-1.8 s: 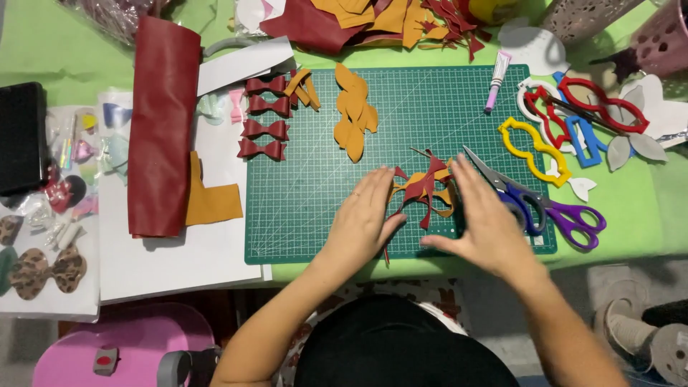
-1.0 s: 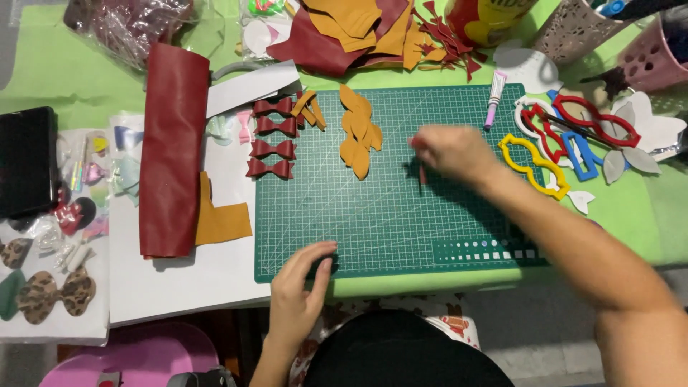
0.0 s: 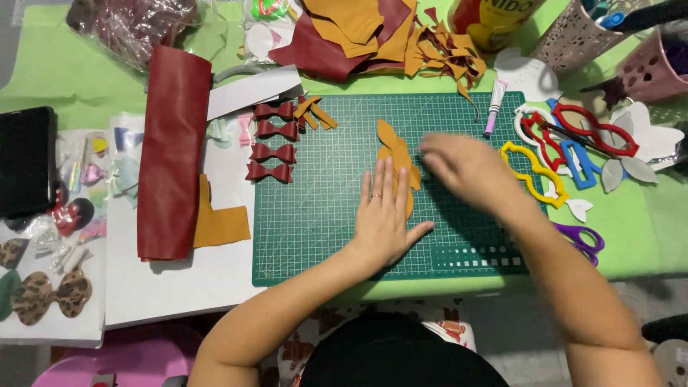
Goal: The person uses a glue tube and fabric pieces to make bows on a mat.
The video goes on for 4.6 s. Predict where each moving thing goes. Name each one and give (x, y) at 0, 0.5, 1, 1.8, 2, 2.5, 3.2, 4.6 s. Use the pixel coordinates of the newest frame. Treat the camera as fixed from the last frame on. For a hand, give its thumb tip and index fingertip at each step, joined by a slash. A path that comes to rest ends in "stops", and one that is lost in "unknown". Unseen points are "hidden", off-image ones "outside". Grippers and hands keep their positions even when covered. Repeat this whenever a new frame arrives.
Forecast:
pink and white glue tube: (498, 96) (509, 87) (490, 133) (489, 124) (523, 114) (523, 110) (517, 173) (452, 216)
small purple glue cap: (489, 125) (492, 127) (454, 165) (455, 155) (451, 154) (443, 134) stops
mustard and red bow cutout: (407, 196) (420, 194) (416, 202) (416, 202) (416, 202) (416, 202) (400, 201) (392, 205)
left hand: (437, 224)/(403, 172) (439, 209)/(428, 160) (456, 168)/(457, 167) (456, 163)/(458, 158) (454, 158)/(454, 153) (438, 143)/(438, 133) (392, 204)/(401, 198) (397, 256)/(414, 230)
right hand: (426, 157)/(419, 146) (493, 108)/(503, 87) (464, 153)/(471, 135) (462, 149)/(472, 121) (501, 130)/(513, 101) (509, 123)/(516, 97) (505, 186)/(517, 155) (474, 202)/(477, 207)

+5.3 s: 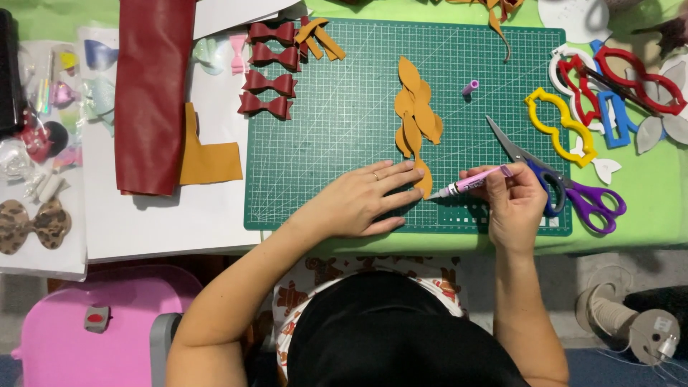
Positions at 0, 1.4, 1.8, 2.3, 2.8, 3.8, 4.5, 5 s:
pink and white glue tube: (474, 182) (490, 168) (490, 168) (490, 168) (490, 168) (490, 168) (498, 171) (478, 119)
mustard and red bow cutout: (418, 163) (412, 183) stops
left hand: (407, 222)/(427, 193) (406, 211)/(407, 209) (407, 207)/(401, 208) (408, 201)/(399, 207) (408, 199)/(397, 209) (412, 199)/(413, 191) (417, 209)/(414, 202) (419, 207)/(416, 202)
right hand: (494, 169)/(496, 175) (456, 206)/(465, 190) (421, 204)/(424, 203) (419, 197)/(429, 201) (420, 196)/(428, 200) (421, 198)/(432, 199) (501, 184)/(500, 172) (503, 122)/(491, 115)

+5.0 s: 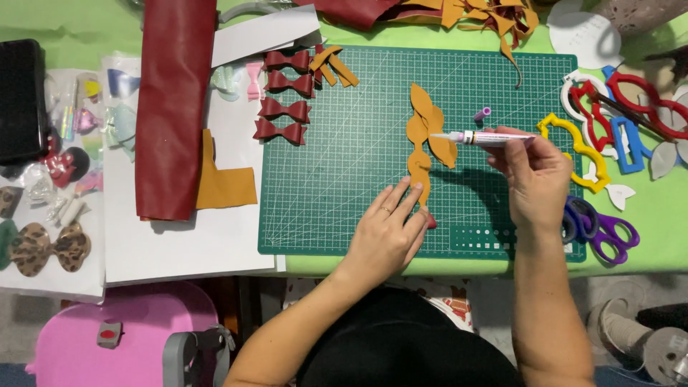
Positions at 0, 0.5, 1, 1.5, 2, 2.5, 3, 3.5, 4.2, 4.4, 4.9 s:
pink and white glue tube: (487, 139) (467, 146) (465, 147) (464, 148) (490, 144) (502, 168) (514, 174) stops
right hand: (511, 140)/(498, 131) (494, 143)/(495, 148) (486, 144)/(487, 148) (481, 141)/(484, 143) (521, 138)/(523, 137) (519, 177)/(526, 172) (425, 180)/(431, 167) (425, 182)/(428, 172) (431, 174)/(430, 168) (433, 181)/(432, 176) (434, 184)/(432, 181)

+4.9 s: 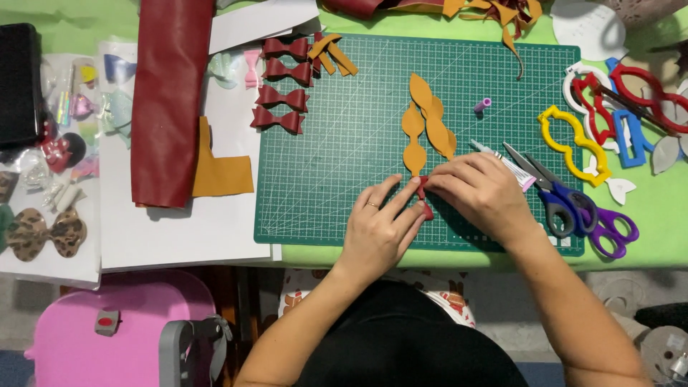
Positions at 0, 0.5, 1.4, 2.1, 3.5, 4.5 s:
left hand: (426, 212)/(423, 204) (427, 214)/(423, 205) (427, 215)/(423, 201) (426, 213)/(423, 198) (436, 223)/(424, 198) (434, 225)/(422, 199)
right hand: (432, 182)/(431, 179) (432, 183)/(429, 181) (432, 191)/(429, 190) (451, 182)/(443, 179) (489, 221)/(478, 239) (448, 215)/(465, 232)

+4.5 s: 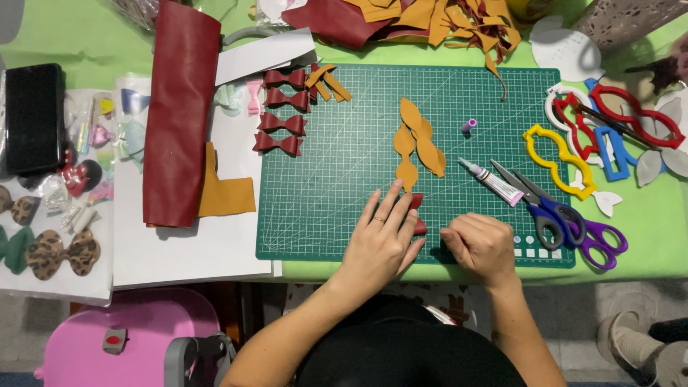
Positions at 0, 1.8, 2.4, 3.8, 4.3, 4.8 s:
mustard and red bow cutout: (417, 214) (420, 212) (419, 212) (401, 208) (380, 199) (363, 187)
mustard and red bow cutout: (405, 158) (405, 158) (405, 158) (405, 158) (405, 158) (409, 173)
left hand: (428, 238)/(415, 213) (429, 235)/(419, 211) (428, 232)/(418, 211) (385, 199)/(399, 193) (384, 198)/(375, 176) (365, 187)/(356, 172)
right hand: (440, 228)/(460, 245) (533, 275)/(540, 285) (613, 342)/outside (422, 203)/(430, 177) (423, 188)/(432, 168) (413, 206)/(414, 201)

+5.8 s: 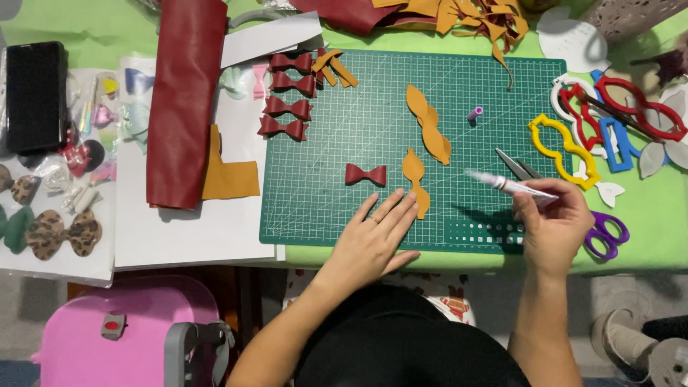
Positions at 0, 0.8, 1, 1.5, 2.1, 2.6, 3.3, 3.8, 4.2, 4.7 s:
pink and white glue tube: (515, 187) (471, 202) (468, 203) (469, 202) (495, 183) (498, 175) stops
left hand: (422, 255)/(418, 205) (419, 252)/(421, 203) (420, 252)/(421, 203) (420, 251)/(421, 202) (401, 200)/(411, 201) (402, 211)/(410, 207) (406, 205)/(398, 208) (408, 201)/(397, 208) (409, 200)/(396, 208) (406, 202)/(415, 199)
right hand: (517, 191)/(529, 185) (487, 191)/(491, 197) (480, 193)/(488, 198) (477, 192)/(483, 195) (520, 181)/(528, 179) (455, 206)/(464, 194) (422, 203)/(427, 203) stops

